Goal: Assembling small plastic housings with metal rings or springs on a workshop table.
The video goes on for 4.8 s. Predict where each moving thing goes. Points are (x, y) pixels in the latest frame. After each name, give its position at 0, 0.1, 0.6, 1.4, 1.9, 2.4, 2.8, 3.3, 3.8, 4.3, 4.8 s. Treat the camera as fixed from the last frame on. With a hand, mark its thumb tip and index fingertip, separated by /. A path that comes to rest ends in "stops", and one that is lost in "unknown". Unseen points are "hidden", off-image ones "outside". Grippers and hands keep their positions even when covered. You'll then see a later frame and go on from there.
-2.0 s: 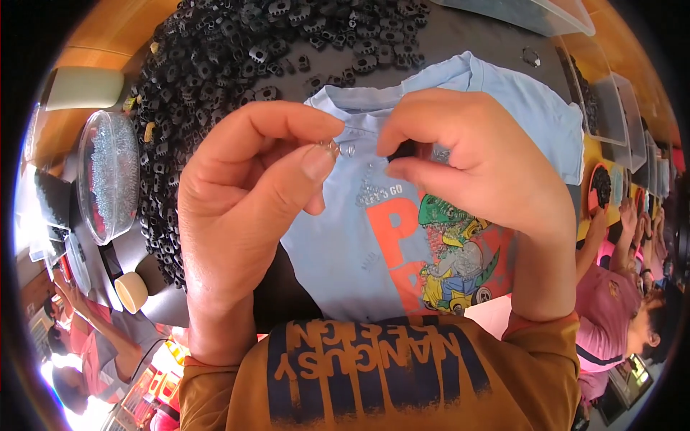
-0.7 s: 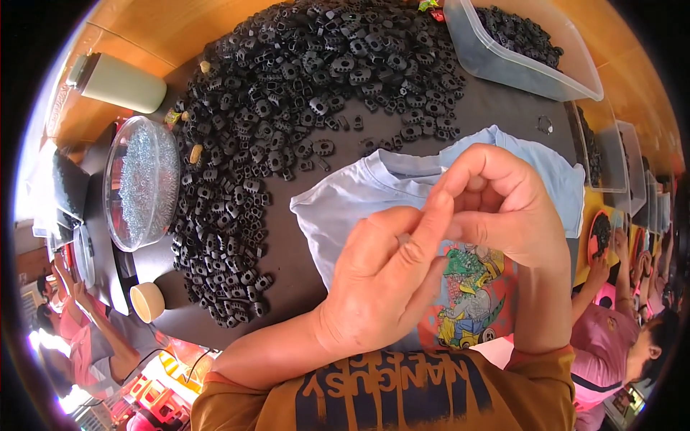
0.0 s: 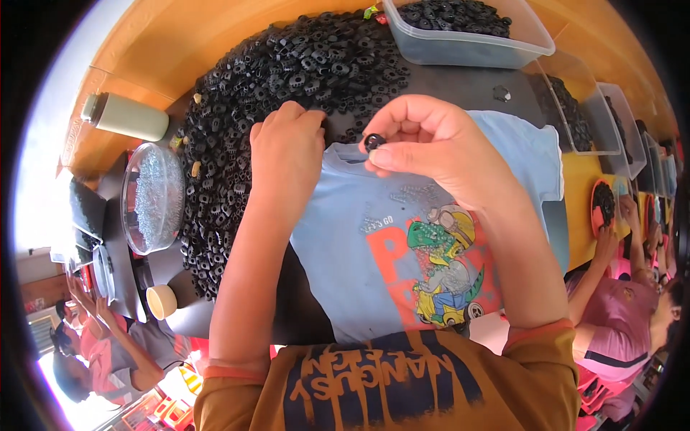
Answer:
black plastic housing: (374, 142) (374, 140) (357, 180) (350, 199) (347, 195) (350, 202) (353, 209) (373, 165) hidden hidden hidden
small metal spring: (373, 142) (373, 140) (353, 179) (343, 198) hidden hidden hidden hidden hidden hidden hidden
small black plastic plunger: hidden hidden (335, 179) (327, 195) (338, 195) (345, 195) (345, 199) hidden hidden hidden hidden
left hand: (313, 127)/(317, 118) (312, 123)/(317, 112) (317, 180)/(332, 162) (314, 202)/(324, 176) (329, 205)/(329, 177) (349, 213)/(335, 164) (362, 216)/(340, 168) (376, 211)/(339, 141) (429, 301)/(450, 275) (432, 312)/(439, 299) (424, 300)/(442, 279)
right hand: (380, 154)/(374, 137) (379, 151)/(373, 135) (366, 196)/(355, 170) (362, 216)/(351, 189) (366, 215)/(357, 201) (357, 214)/(365, 186) (361, 205)/(364, 183) (386, 146)/(388, 140) (413, 26)/(399, 30) (336, 144)/(335, 129) (382, 133)/(377, 125)

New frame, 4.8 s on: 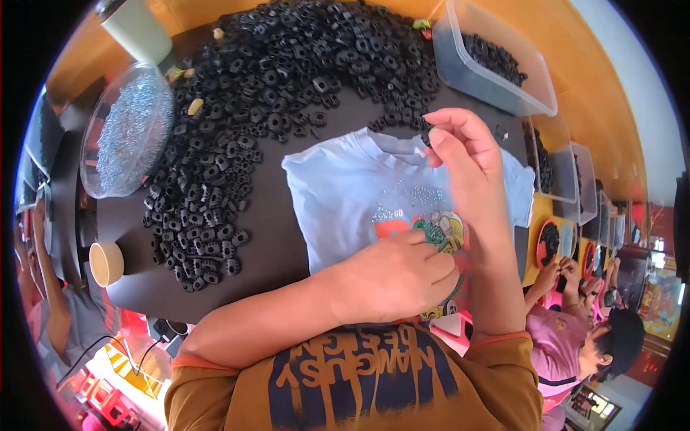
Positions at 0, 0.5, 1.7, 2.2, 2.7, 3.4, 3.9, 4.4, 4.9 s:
black plastic housing: (427, 137) (444, 124) (402, 188) (402, 189) (404, 193) (414, 196) (421, 194) (435, 138) (426, 155)
small metal spring: hidden hidden (395, 173) (401, 176) (402, 187) (409, 192) (423, 161) (433, 136) (422, 154)
left hand: (426, 290)/(446, 272) (378, 189)/(391, 174) (390, 172)/(378, 156) (394, 185)/(396, 169) (389, 190)/(399, 178) (393, 195)/(404, 181) (390, 199)/(419, 180) (362, 147)/(371, 123) (357, 144)/(365, 131)
right hand: (430, 133)/(426, 125) (451, 131)/(436, 115) (402, 209)/(403, 181) (402, 211)/(403, 186) (404, 205)/(404, 191) (415, 214)/(414, 195) (412, 214)/(416, 183) (429, 153)/(426, 137) (420, 175)/(424, 148)

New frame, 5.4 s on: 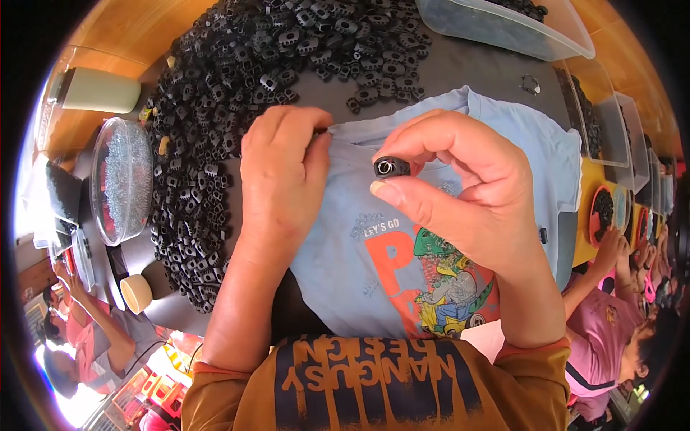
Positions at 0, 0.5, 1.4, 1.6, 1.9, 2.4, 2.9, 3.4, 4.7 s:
black plastic housing: (391, 167) (387, 170) (390, 172) (391, 171) (379, 186) (376, 200) (379, 212) (387, 187) (433, 108)
small black plastic plunger: (321, 130) (315, 158) (365, 186) (363, 184) (351, 183) (355, 199) (358, 210) (371, 185) hidden
left hand: (317, 143)/(325, 125) (312, 174)/(304, 126) (351, 197)/(350, 159) (353, 202)/(352, 169) (338, 195)/(343, 174) (344, 208)/(344, 198) (335, 222)/(346, 203) (357, 223)/(363, 175) (386, 214)/(374, 148)
right hand: (389, 200)/(386, 160) (387, 199)/(384, 165) (384, 202)/(381, 163) (387, 205)/(384, 164) (384, 214)/(376, 182) (385, 217)/(376, 192) (383, 230)/(379, 200) (385, 213)/(383, 187) (456, 107)/(442, 92)

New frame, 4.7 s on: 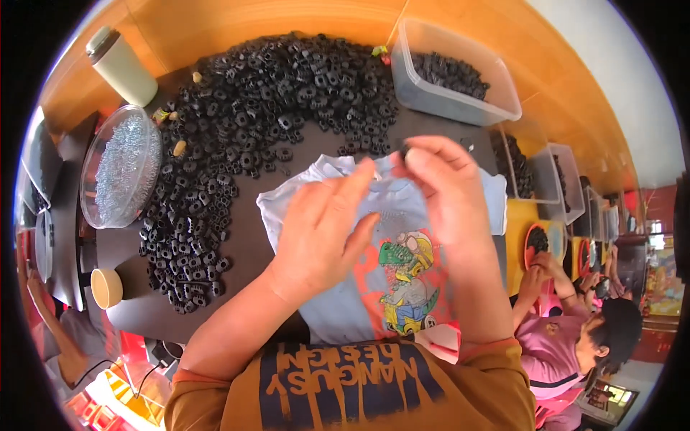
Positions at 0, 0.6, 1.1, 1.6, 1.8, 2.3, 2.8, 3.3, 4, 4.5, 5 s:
black plastic housing: hidden hidden (299, 151) (384, 151) (420, 154) (405, 158) (391, 184) (392, 198) (383, 218) (392, 221) (396, 204)
small metal spring: hidden hidden hidden hidden hidden hidden hidden hidden (373, 213) (384, 209) (394, 204)
left hand: (366, 220)/(369, 171) (395, 291)/(410, 274) (396, 289)/(403, 275) (357, 234)/(366, 218) (342, 193)/(353, 183) (357, 232)/(371, 218) (363, 220)/(369, 211) (361, 215)/(369, 204) (368, 224)/(373, 204) (363, 224)/(373, 206) (272, 181)/(268, 174)
right hand: (418, 151)/(410, 142) (295, 147)/(304, 138) (293, 160)/(296, 146) (397, 171)/(394, 162) (426, 153)/(414, 146) (405, 167)/(395, 156) (385, 199)/(386, 183) (385, 213)/(391, 192) (381, 235)/(387, 213) (387, 235)/(389, 216) (397, 221)/(392, 199)

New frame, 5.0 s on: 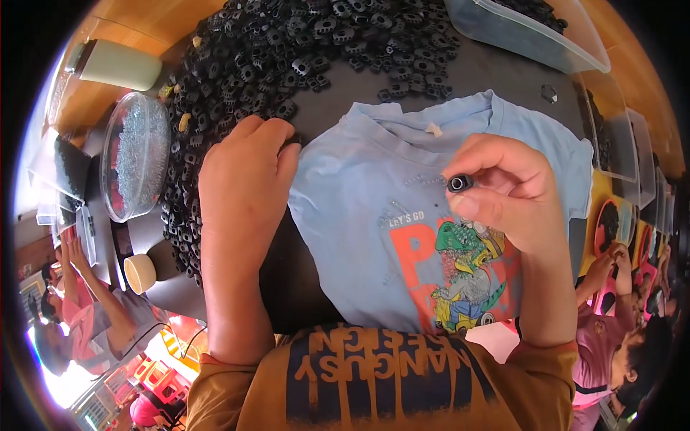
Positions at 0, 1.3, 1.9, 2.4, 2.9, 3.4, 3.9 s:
black plastic housing: (459, 183) (438, 213) (440, 211) (445, 201) (429, 210) (436, 215) hidden
small black plastic plunger: (293, 139) (423, 211) (432, 212) (433, 191) (419, 196) hidden hidden
left hand: (290, 148)/(285, 139) (406, 222)/(418, 198) (398, 230)/(430, 198) (419, 224)/(444, 161) (413, 214)/(428, 159) (423, 215)/(436, 169) (419, 243)/(433, 200)
right hand: (459, 209)/(454, 175) (436, 236)/(441, 212) (437, 231)/(443, 206) (453, 220)/(449, 200) (448, 207)/(432, 205) (457, 205)/(445, 209) (526, 105)/(513, 96)

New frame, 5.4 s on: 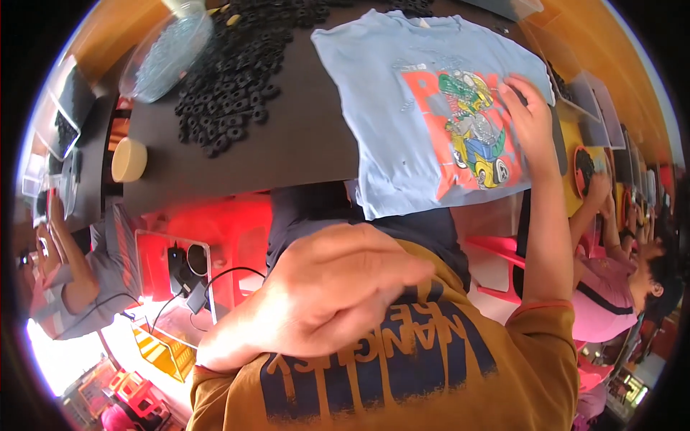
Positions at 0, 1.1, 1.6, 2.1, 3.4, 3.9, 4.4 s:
black plastic housing: hidden hidden hidden (328, 13) (440, 39) (431, 50) (419, 63)
left hand: (388, 291)/(422, 275) (366, 144)/(388, 114) (364, 154)/(382, 124) (371, 163)/(385, 130) (378, 122)/(397, 98) (393, 62)/(405, 44) (396, 64)/(402, 46)
right hand: (504, 87)/(508, 82) (512, 100)/(510, 86) (437, 49)/(427, 30) (327, 15)/(325, 10) (445, 51)/(441, 34) (437, 64)/(433, 43) (426, 79)/(420, 55)

